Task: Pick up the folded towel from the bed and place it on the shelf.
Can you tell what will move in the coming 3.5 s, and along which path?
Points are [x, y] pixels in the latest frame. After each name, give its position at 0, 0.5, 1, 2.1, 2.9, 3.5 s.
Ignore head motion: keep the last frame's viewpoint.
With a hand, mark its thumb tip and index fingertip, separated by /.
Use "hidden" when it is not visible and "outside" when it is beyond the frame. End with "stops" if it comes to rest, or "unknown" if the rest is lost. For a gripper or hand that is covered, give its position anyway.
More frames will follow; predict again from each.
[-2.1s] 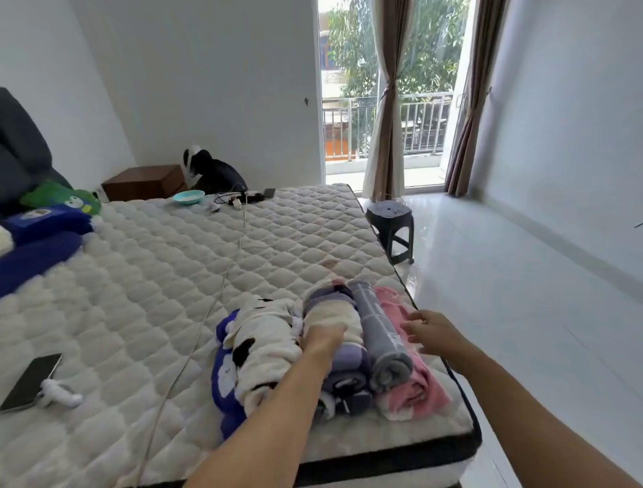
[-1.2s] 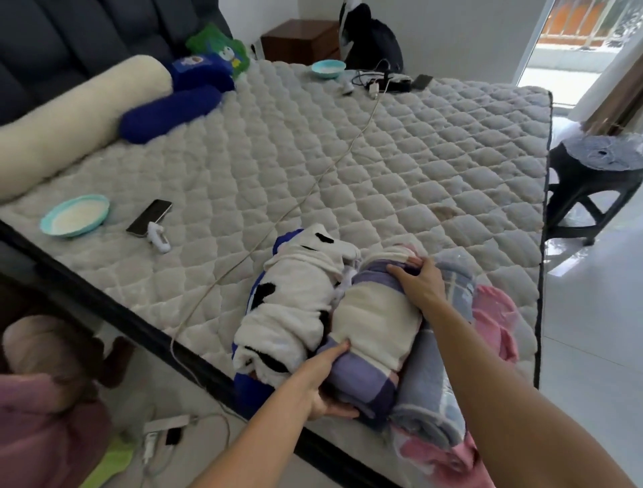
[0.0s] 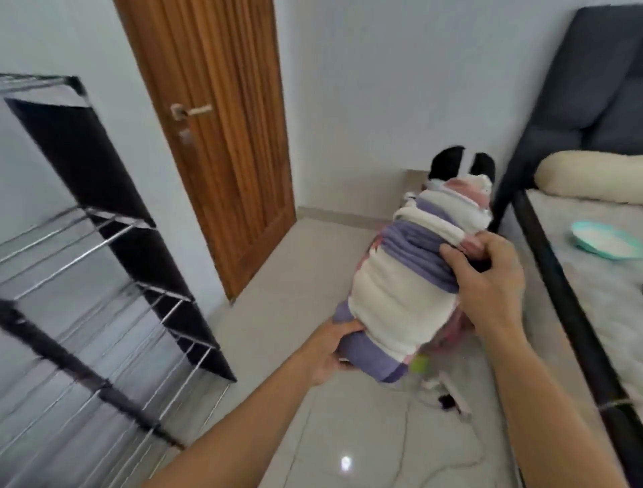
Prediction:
purple and cream rolled towel: [417, 279] [137, 218] [34, 229] outside [24, 217] hidden
left hand: [366, 321]/[361, 311] [173, 280]/[160, 276] [88, 259]/[72, 260] outside [274, 263]/[274, 260] outside
right hand: [444, 247]/[460, 247] [122, 179]/[126, 166] outside outside [304, 250]/[312, 251] outside

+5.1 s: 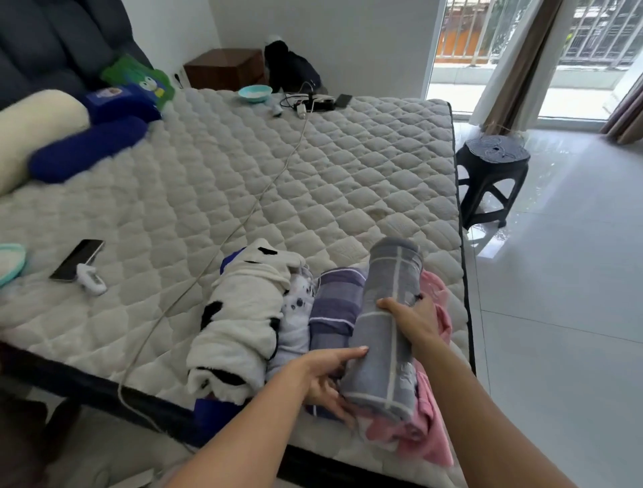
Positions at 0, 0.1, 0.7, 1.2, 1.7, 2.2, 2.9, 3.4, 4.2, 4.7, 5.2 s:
grey rolled towel with white grid lines: [387, 327] [378, 311] outside hidden hidden hidden hidden hidden hidden hidden hidden
white rolled towel with black cow spots: [244, 320] [244, 320] [244, 320] [244, 320] [244, 320] [244, 320] [244, 320] [244, 320] [244, 320] [244, 320] [217, 331]
left hand: [371, 355]/[359, 384] [358, 345]/[347, 368] outside unknown
right hand: [378, 300]/[405, 296] [370, 286]/[397, 279] outside unknown

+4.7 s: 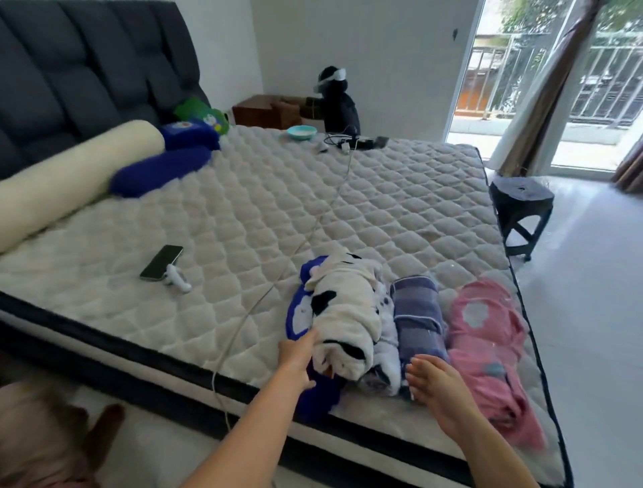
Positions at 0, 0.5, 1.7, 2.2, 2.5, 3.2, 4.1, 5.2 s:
white rolled towel with black cow spots: [345, 314] [344, 302] [128, 376] hidden hidden hidden hidden hidden
left hand: [321, 326]/[302, 339] [331, 286]/[325, 313] [100, 440]/[81, 474] unknown
right hand: [413, 363]/[408, 360] [343, 262]/[364, 273] [115, 366]/[142, 307] unknown

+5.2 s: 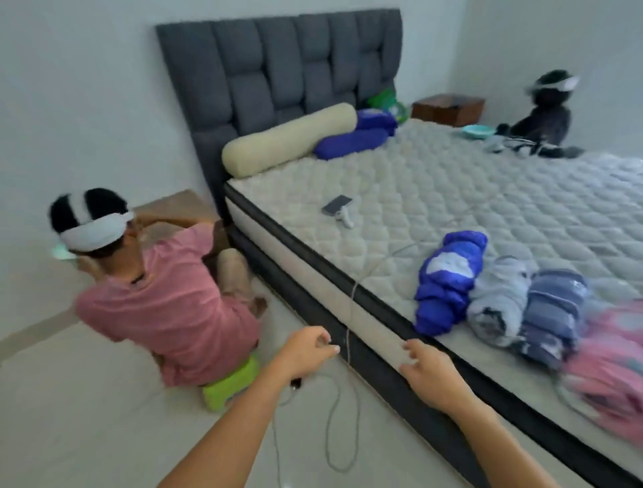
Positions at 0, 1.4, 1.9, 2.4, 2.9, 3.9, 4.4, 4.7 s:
pink rolled towel: [608, 370] outside outside [621, 317] [196, 440] hidden hidden hidden
left hand: [336, 345]/[330, 344] outside/[636, 409] outside [556, 336]/[525, 335] outside unknown
right hand: [397, 363]/[399, 344] outside outside [607, 284]/[604, 289] [181, 402]/[208, 355] unknown

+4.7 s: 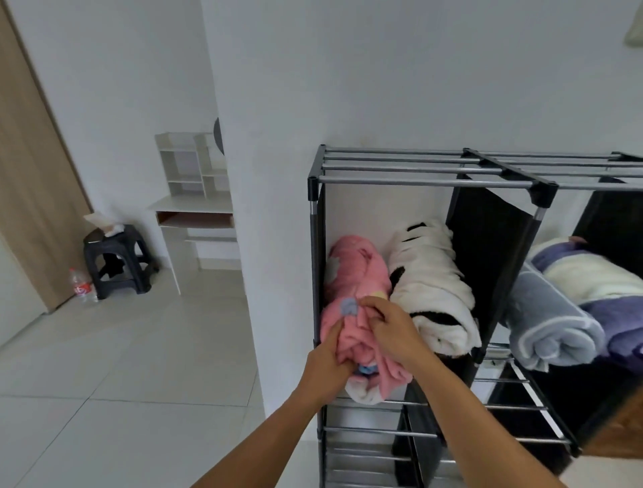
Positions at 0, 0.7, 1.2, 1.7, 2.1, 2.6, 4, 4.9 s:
pink rolled towel: [360, 315] [407, 358] stops
left hand: [351, 359]/[347, 315] outside unknown
right hand: [373, 317]/[357, 301] outside unknown

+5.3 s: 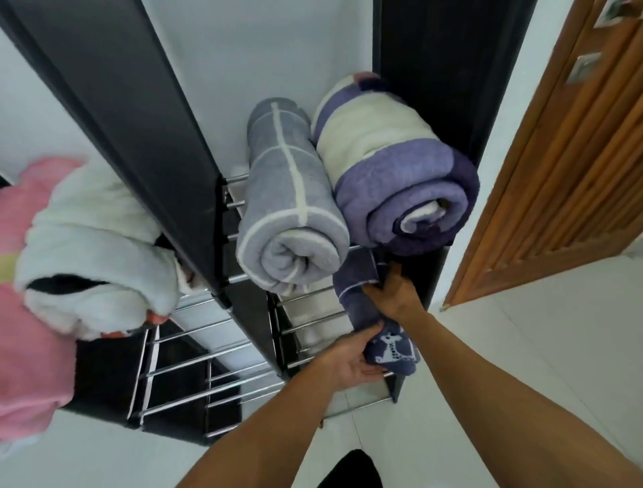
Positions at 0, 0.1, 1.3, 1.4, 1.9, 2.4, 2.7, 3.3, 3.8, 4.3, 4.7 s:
slate blue striped rolled towel: [374, 312] [375, 303] [372, 286] [380, 291] [342, 316] hidden hidden hidden hidden hidden hidden
left hand: [388, 325]/[385, 340] [386, 318]/[386, 331] [368, 303]/[385, 322] [377, 311]/[389, 330] outside unknown
right hand: [362, 284]/[387, 268] [365, 283]/[385, 266] [394, 321]/[393, 299] [412, 345]/[409, 328] outside unknown

